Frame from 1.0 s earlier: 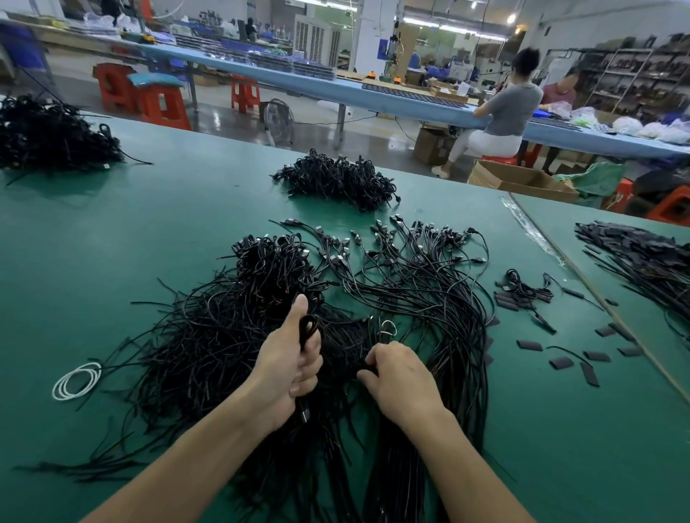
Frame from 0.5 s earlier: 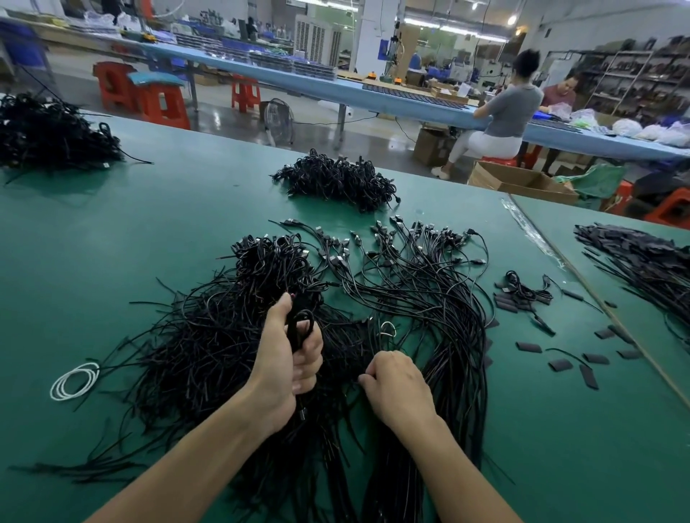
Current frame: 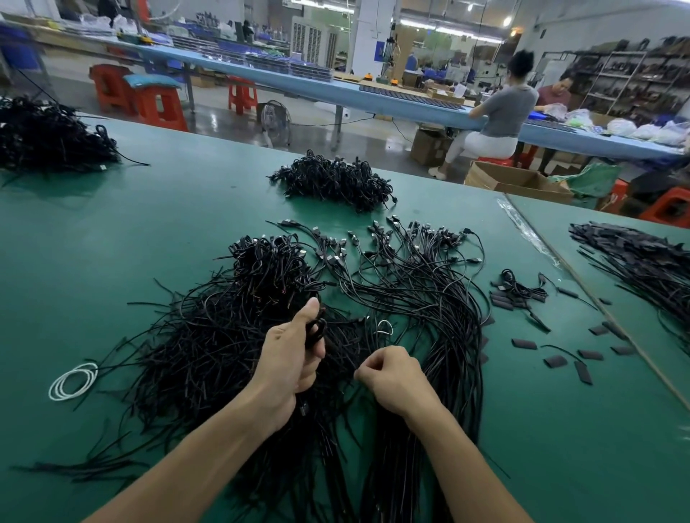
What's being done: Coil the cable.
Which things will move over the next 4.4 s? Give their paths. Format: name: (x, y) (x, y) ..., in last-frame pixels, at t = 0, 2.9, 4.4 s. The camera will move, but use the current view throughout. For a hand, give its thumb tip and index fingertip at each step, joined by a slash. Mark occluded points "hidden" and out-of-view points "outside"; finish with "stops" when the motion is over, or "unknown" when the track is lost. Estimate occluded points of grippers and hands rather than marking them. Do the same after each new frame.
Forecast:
black USB cable: (313, 336) (365, 377) (359, 359)
thin black zip tie: (354, 377) (376, 355) (364, 352)
left hand: (314, 298)/(318, 352) (384, 365)/(394, 370) (351, 315)/(359, 319)
right hand: (360, 371)/(357, 381) (383, 343)/(381, 355) (363, 358)/(354, 367)

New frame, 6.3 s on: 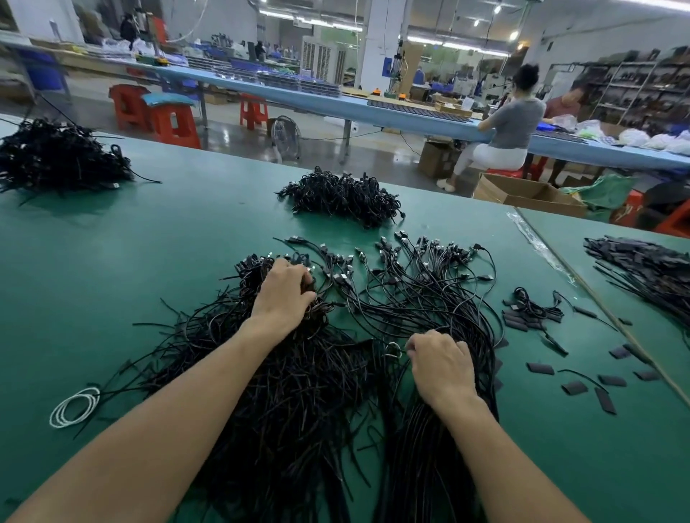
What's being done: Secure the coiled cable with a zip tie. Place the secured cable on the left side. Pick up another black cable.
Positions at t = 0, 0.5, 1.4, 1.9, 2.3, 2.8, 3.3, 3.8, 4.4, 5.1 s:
black USB cable: hidden (392, 334) (371, 357) (398, 403) (365, 388) (385, 427) (339, 372) (381, 432) (371, 443) (319, 366)
left hand: (314, 288)/(308, 278) (394, 343)/(401, 331) (376, 315)/(399, 296) (410, 367)/(406, 424) (385, 322)/(425, 343) (411, 372)/(412, 418) (359, 301)/(377, 324) (408, 373)/(397, 438) (394, 386)/(400, 435) (321, 328)/(323, 379)
right hand: (416, 344)/(410, 340) (406, 332)/(395, 355) (386, 399)/(382, 428) (405, 386)/(408, 402) (409, 374)/(396, 391) (392, 396)/(402, 403) (391, 388)/(379, 412) (384, 422)/(390, 427) (389, 409)/(397, 420) (379, 367)/(376, 377)

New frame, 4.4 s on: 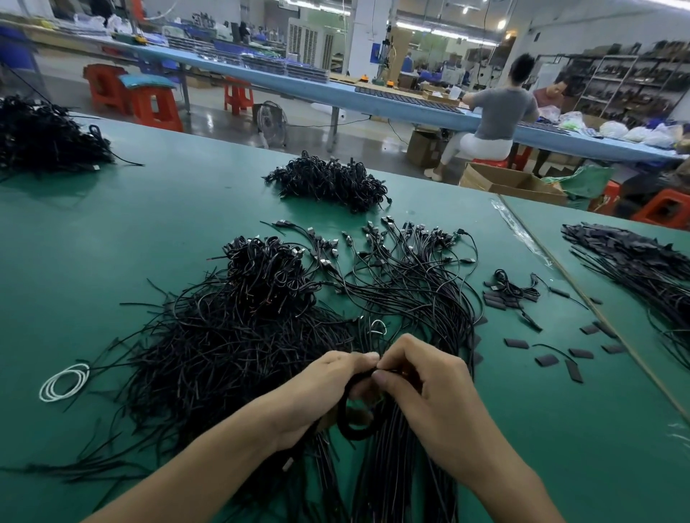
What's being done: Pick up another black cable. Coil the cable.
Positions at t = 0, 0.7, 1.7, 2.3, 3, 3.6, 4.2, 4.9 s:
black USB cable: (356, 404) (307, 337) (342, 358) (343, 347) (341, 382) (356, 407) (353, 397) (369, 341)
thin black zip tie: hidden (364, 337) (351, 345) (310, 336) hidden hidden hidden (376, 345)
left hand: (378, 354)/(383, 397) (309, 301)/(311, 348) (348, 331)/(352, 346) (333, 310)/(368, 353) (352, 317)/(348, 394) (379, 440)/(377, 434) (375, 413)/(387, 416) (384, 353)/(363, 329)
right hand: (373, 374)/(380, 382) (365, 340)/(362, 349) (355, 340)/(346, 337) (348, 364)/(343, 364) (347, 373)/(348, 379) (352, 390)/(355, 391) (355, 386)/(354, 384) (384, 341)/(394, 348)

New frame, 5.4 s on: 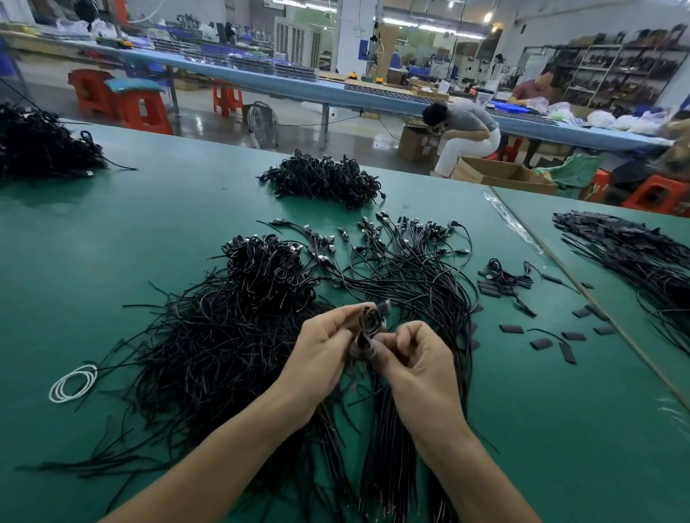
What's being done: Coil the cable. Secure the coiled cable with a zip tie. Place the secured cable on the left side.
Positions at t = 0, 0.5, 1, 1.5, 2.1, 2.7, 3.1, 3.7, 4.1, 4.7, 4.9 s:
black USB cable: (367, 329) (371, 357) (359, 344) (372, 348) (368, 335) (289, 253) hidden hidden hidden hidden hidden
black USB cable: hidden hidden hidden hidden hidden hidden hidden (366, 303) (377, 324) (385, 338) (347, 343)
left hand: (351, 332)/(379, 310) (387, 357)/(368, 320) (343, 326)/(355, 316) (387, 368)/(354, 344) (378, 345)/(357, 320) (299, 263)/(289, 253) (301, 273)/(297, 269) (369, 303)/(369, 303) (370, 321)/(339, 328) (402, 335)/(373, 380) (352, 273)/(381, 298)
right hand: (368, 347)/(394, 353) (387, 337)/(414, 344) (364, 352)/(398, 352) (381, 341)/(415, 350) (367, 352)/(404, 357) (407, 361)/(404, 343) (420, 334)/(429, 302) (372, 305)/(370, 316) (433, 327)/(440, 345) (393, 323)/(386, 335) (363, 353)/(360, 377)

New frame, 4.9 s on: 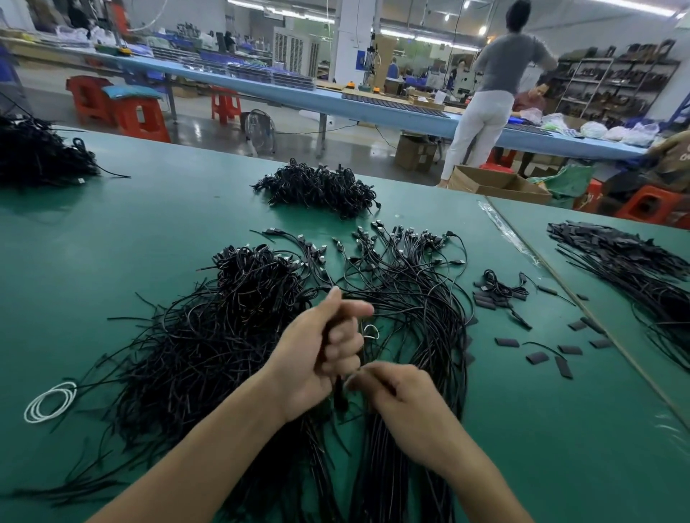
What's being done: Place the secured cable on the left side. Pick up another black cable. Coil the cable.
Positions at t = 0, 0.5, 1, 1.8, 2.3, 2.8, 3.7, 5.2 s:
black USB cable: (336, 361) (362, 373) (342, 359) (339, 353) (349, 389) (352, 376) (338, 369) (316, 340)
left hand: (342, 289)/(372, 315) (371, 330)/(365, 403) (349, 304)/(381, 317) (341, 297)/(379, 313) (371, 341)/(371, 404) (362, 336)/(323, 377) (344, 314)/(322, 369) (320, 305)/(326, 359)
right hand: (353, 372)/(350, 397) (376, 356)/(379, 362) (349, 387)/(358, 410) (349, 372)/(346, 404) (355, 374)/(362, 382) (370, 369)/(387, 362) (347, 354)/(338, 352) (374, 357)/(372, 371)

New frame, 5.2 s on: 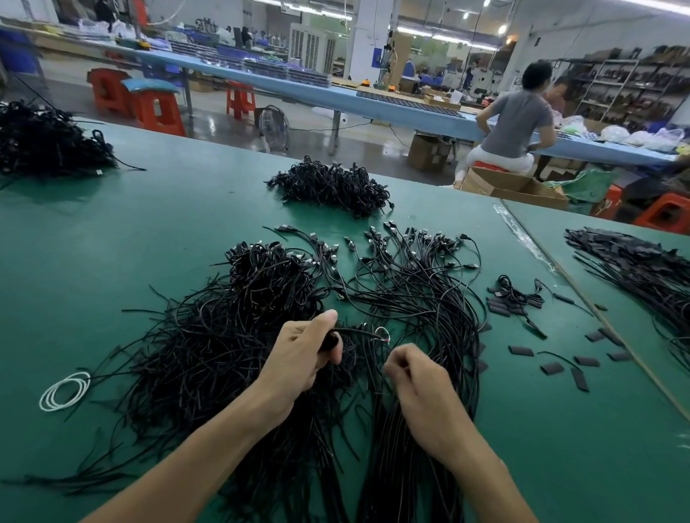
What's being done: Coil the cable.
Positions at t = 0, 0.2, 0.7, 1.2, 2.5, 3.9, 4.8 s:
black USB cable: (329, 342) (352, 355) (351, 351) (351, 350) (358, 389) (350, 388) (366, 366)
thin black zip tie: hidden (373, 338) (326, 325) (319, 338) (354, 374) (374, 350) (380, 336)
left hand: (333, 306)/(339, 362) (360, 328)/(363, 348) (342, 308)/(387, 323) (354, 314)/(383, 346) (380, 457)/(367, 421) (380, 353)/(386, 357) (381, 332)/(400, 324)
right hand: (386, 361)/(384, 376) (383, 339)/(377, 344) (366, 357)/(357, 348) (365, 355)/(348, 337) (349, 385)/(348, 365) (385, 353)/(383, 349) (386, 338)/(381, 347)

